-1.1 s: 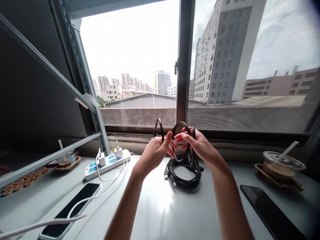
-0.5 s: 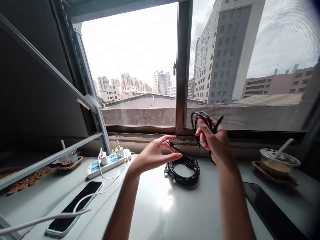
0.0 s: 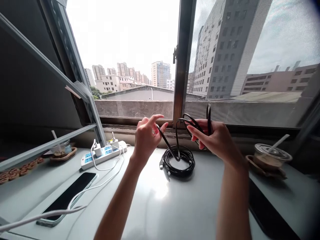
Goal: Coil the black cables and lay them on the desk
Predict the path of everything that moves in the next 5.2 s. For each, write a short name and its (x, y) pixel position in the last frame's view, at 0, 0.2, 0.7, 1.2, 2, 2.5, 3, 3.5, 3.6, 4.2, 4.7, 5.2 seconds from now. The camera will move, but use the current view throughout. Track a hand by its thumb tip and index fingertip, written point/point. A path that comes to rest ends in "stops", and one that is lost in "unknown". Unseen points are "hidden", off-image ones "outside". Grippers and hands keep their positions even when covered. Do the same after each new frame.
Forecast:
black cable: (184, 132) (179, 133) (180, 133) (177, 138) (185, 134) (170, 145) (172, 132) (194, 135) (190, 134) (181, 127) (177, 137) (182, 147)
left hand: (168, 125)/(165, 118) (171, 127)/(162, 110) (178, 131)/(174, 114) (170, 126)/(174, 121) (178, 133)/(165, 107) (172, 128)/(169, 127) (167, 122)/(156, 139) (194, 135)/(173, 151) (188, 130)/(171, 146) (168, 122)/(158, 145) (165, 117)/(158, 133) (170, 123)/(165, 137)
right hand: (187, 127)/(187, 126) (185, 124)/(186, 132) (185, 119)/(184, 127) (179, 121)/(180, 134) (187, 132)/(182, 120) (174, 153)/(169, 141) (178, 124)/(174, 118) (199, 115)/(198, 111) (198, 119)/(196, 115) (191, 122)/(187, 124) (181, 141)/(174, 131) (181, 129)/(180, 118)

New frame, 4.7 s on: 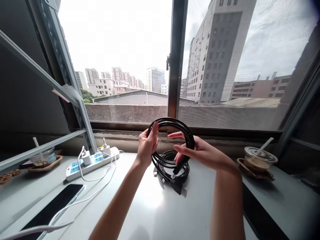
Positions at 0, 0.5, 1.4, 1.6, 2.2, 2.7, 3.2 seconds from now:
black cable: (171, 143) (176, 152) (175, 166) (176, 167) (177, 167) (174, 165) (173, 166)
left hand: (159, 123)/(151, 139) (164, 128)/(159, 143) (166, 151)/(165, 149) (175, 156)/(173, 150) (171, 163)/(173, 159) (163, 166)/(160, 157) (165, 168)/(162, 157)
right hand: (174, 147)/(168, 137) (175, 134)/(173, 123) (179, 154)/(175, 151) (183, 155)/(177, 152) (181, 152)/(180, 150) (184, 169)/(184, 161) (178, 170)/(178, 160)

